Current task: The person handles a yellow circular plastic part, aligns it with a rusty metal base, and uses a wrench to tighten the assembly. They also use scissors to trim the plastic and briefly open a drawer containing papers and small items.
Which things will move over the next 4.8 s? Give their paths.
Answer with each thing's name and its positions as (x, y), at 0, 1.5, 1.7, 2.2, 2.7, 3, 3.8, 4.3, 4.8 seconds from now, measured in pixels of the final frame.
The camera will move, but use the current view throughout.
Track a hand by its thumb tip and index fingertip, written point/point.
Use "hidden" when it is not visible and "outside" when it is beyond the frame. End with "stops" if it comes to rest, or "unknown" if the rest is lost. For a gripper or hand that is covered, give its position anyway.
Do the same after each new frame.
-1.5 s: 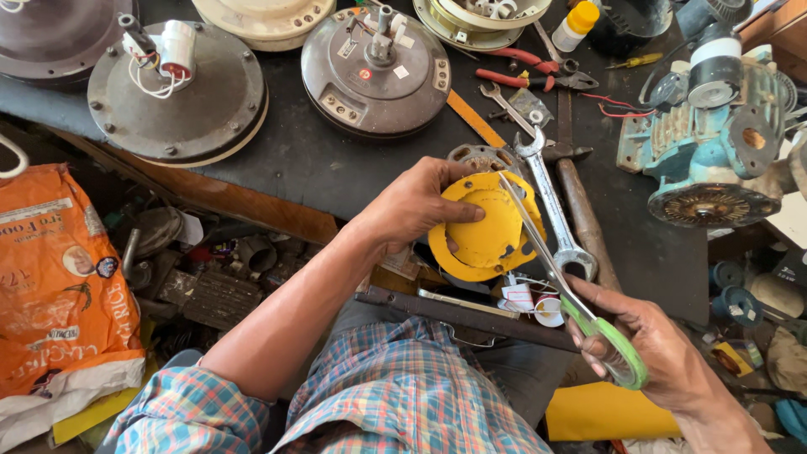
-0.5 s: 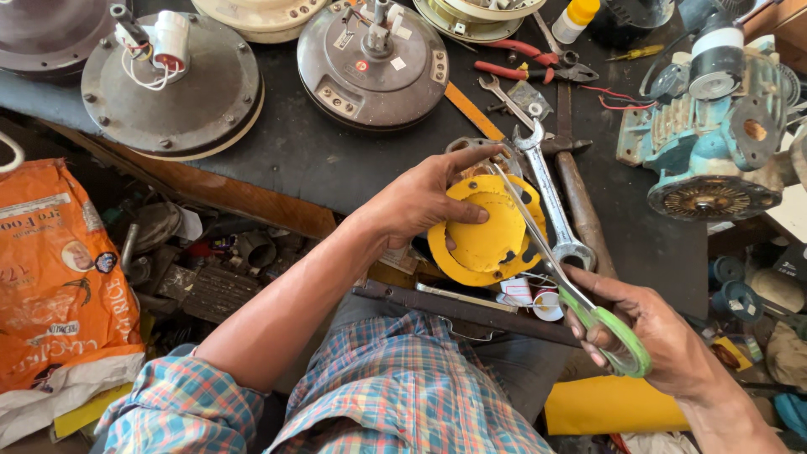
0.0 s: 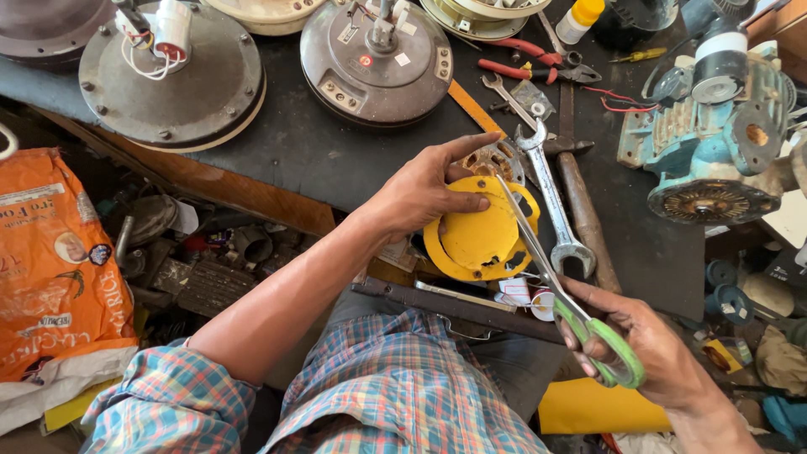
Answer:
yellow ring gasket: (480, 230) (476, 239) (477, 242) (475, 246) (472, 253) (469, 254) (439, 192) (446, 183) (459, 184)
yellow plastic disc: (480, 231) (475, 236) (476, 239) (475, 246) (469, 255) (464, 256) (450, 184) (450, 181) (484, 187)
green-handled scissors: (564, 298) (561, 298) (561, 287) (556, 281) (540, 277) (534, 278) (589, 222) (587, 144) (564, 118)
left hand: (482, 210)/(496, 138) (482, 221)/(501, 145) (485, 223)/(501, 149) (483, 228)/(499, 152) (485, 234)/(494, 153) (481, 234)/(484, 152) (434, 168)/(435, 132) (432, 162)/(429, 130) (446, 161)/(449, 130)
right hand: (593, 343)/(556, 284) (600, 345)/(546, 286) (588, 335)/(543, 274) (570, 327)/(542, 264) (566, 320)/(536, 263) (554, 319)/(527, 256) (628, 238)/(614, 204) (636, 163)/(622, 125) (516, 182)/(525, 151)

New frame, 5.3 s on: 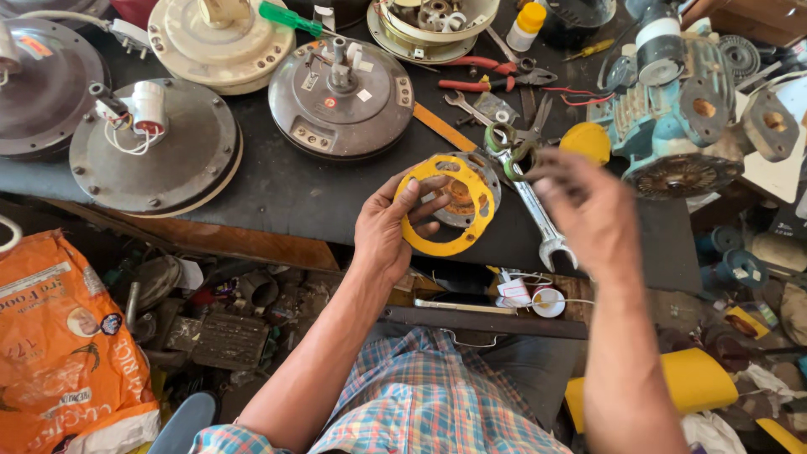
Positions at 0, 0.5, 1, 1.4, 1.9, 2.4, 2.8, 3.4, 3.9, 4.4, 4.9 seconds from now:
yellow ring gasket: (446, 206) (453, 206) (468, 185) (462, 185) stops
rusty round metal base: (464, 192) (464, 192) (467, 186) (462, 182) (460, 176) (462, 169) stops
left hand: (412, 182)/(424, 165) (432, 195)/(428, 164) (439, 202)/(422, 151) (442, 209)/(421, 156) (450, 211)/(423, 147) (454, 213)/(414, 145) (443, 210)/(403, 144) (434, 208)/(404, 148) (431, 211)/(409, 152) (437, 210)/(412, 152) (448, 212)/(417, 153)
right hand: (539, 187)/(546, 156) (493, 196)/(492, 176) (503, 157)/(500, 135) (483, 152)/(479, 138) (483, 155)/(479, 143) (477, 166)/(480, 143) (481, 166)/(481, 140) (490, 152)/(486, 136) (477, 152)/(474, 143) stops

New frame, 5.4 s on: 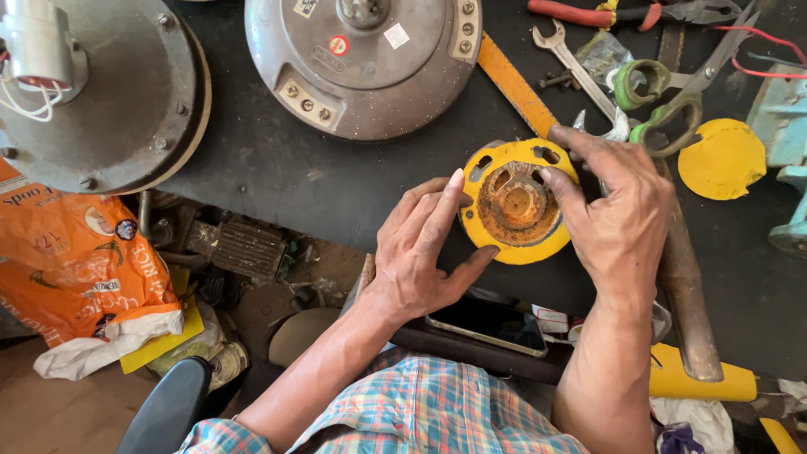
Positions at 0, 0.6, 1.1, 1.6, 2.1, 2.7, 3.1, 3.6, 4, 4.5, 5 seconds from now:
yellow ring gasket: (518, 202) (515, 210) (518, 196) (514, 192) (511, 192) (515, 197) (511, 194) (515, 186) (515, 189) (514, 186) (516, 193)
wooden-handled hammer: (678, 262) (678, 262) (678, 262) (678, 262) (678, 262) (678, 262) (678, 262) (678, 262) (678, 262) (694, 219) (707, 230)
small dark bolt: hidden hidden hidden hidden hidden hidden hidden hidden (643, 255) (641, 247) (665, 218)
left hand: (491, 246)/(458, 173) (480, 244)/(463, 180) (484, 247)/(479, 183) (485, 247)/(481, 188) (481, 242)/(447, 163) (464, 248)/(426, 165) (474, 230)/(432, 157) (468, 223)/(430, 147) (467, 223)/(431, 149) (468, 221)/(425, 142) (472, 227)/(433, 148)
right hand: (543, 173)/(558, 134) (552, 174)/(562, 145) (563, 157)/(570, 139) (555, 151)/(557, 135) (545, 164)/(554, 138) (547, 171)/(550, 142) (546, 170)/(550, 142) (719, 207)/(747, 176) (649, 290)/(661, 261) (656, 263)/(658, 244) (674, 223)/(690, 209)

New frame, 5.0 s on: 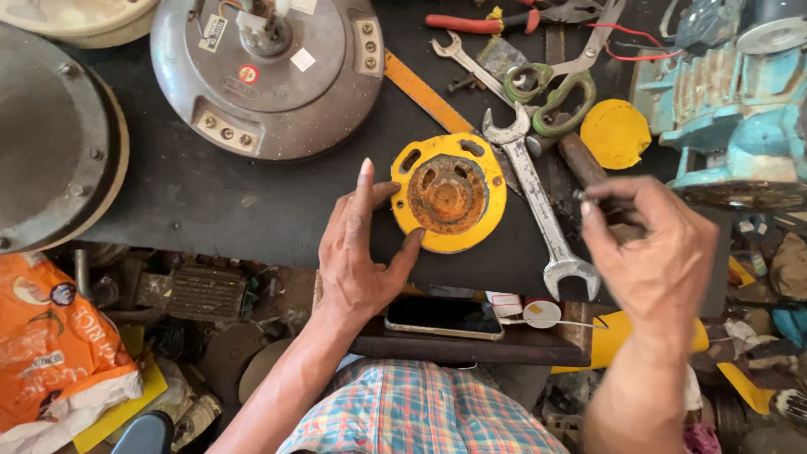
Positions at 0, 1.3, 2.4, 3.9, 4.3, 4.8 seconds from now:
small dark bolt: (581, 197) (499, 186) (519, 180) (502, 196) (498, 189) (495, 191)
left hand: (416, 231)/(362, 162) (418, 233)/(365, 165) (443, 258)/(409, 175) (445, 255)/(401, 168) (446, 253)/(407, 172) (444, 255)/(410, 171)
right hand: (589, 200)/(600, 185) (507, 192)/(505, 180) (526, 180)/(529, 161) (511, 197)/(513, 181) (502, 191)/(503, 177) (503, 198)/(493, 179)

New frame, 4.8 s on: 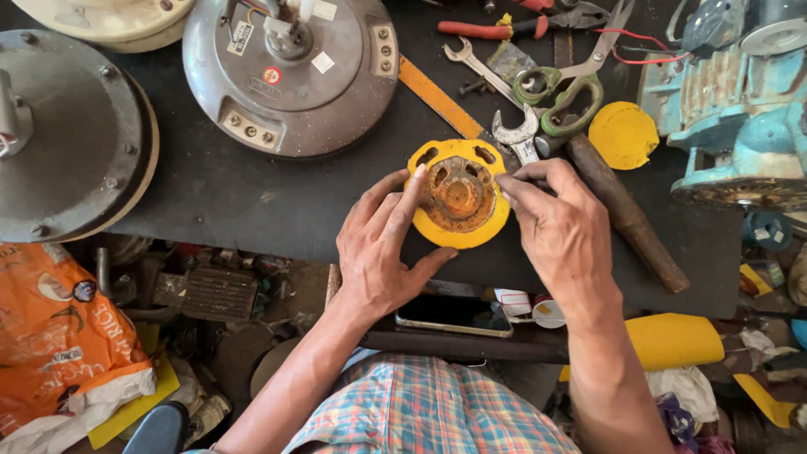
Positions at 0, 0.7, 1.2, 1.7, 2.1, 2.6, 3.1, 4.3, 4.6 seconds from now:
small dark bolt: (470, 87) (470, 87) (470, 87) (470, 87) (475, 88) (480, 88) (474, 130) (464, 143) (456, 138)
left hand: (452, 250)/(420, 167) (446, 242)/(421, 167) (430, 222)/(425, 164) (432, 215)/(423, 154) (431, 213)/(420, 154) (431, 212)/(420, 158) (431, 210)/(423, 153) (461, 231)/(446, 158) (459, 230)/(444, 165)
right hand: (510, 195)/(499, 177) (573, 189)/(577, 165) (604, 210)/(612, 187) (484, 96)/(478, 70) (487, 77)/(489, 61) (496, 97)/(489, 76) (469, 143)/(465, 112) (467, 147)/(456, 125) (462, 139)/(459, 122)

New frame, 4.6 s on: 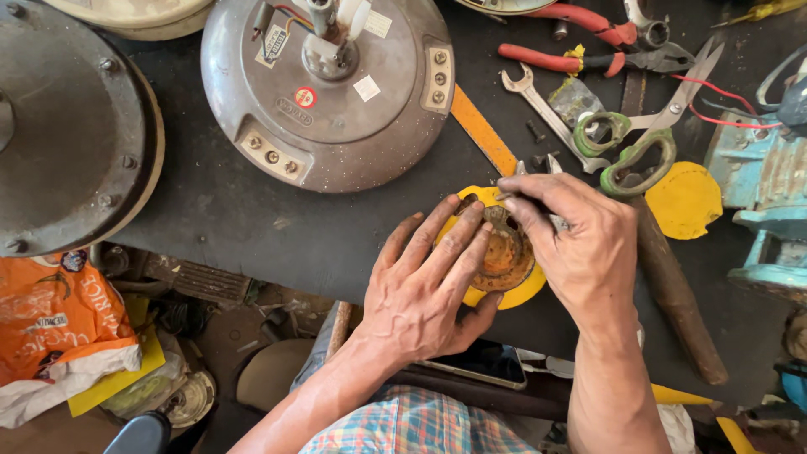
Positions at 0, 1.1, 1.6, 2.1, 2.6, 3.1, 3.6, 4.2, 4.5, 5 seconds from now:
yellow ring gasket: (494, 247) (496, 247) (500, 258) (496, 255) (523, 256) (504, 202) (501, 203) (495, 205) (519, 273) (512, 275)
left hand: (490, 295)/(487, 225) (509, 312)/(487, 235) (506, 321)/(486, 249) (509, 314)/(484, 248) (528, 316)/(500, 237) (493, 213)/(491, 205) (498, 213)/(497, 200) (493, 206)/(491, 201) (508, 312)/(487, 249) (516, 330)/(497, 258)
right hand: (511, 197)/(512, 179) (522, 196)/(502, 180) (511, 197)/(507, 179) (516, 193)/(514, 185) (526, 183)/(532, 164) (529, 195)/(523, 180) (517, 180)/(527, 168) (507, 173)/(524, 159) (526, 209)/(517, 190) (603, 199)/(635, 176)

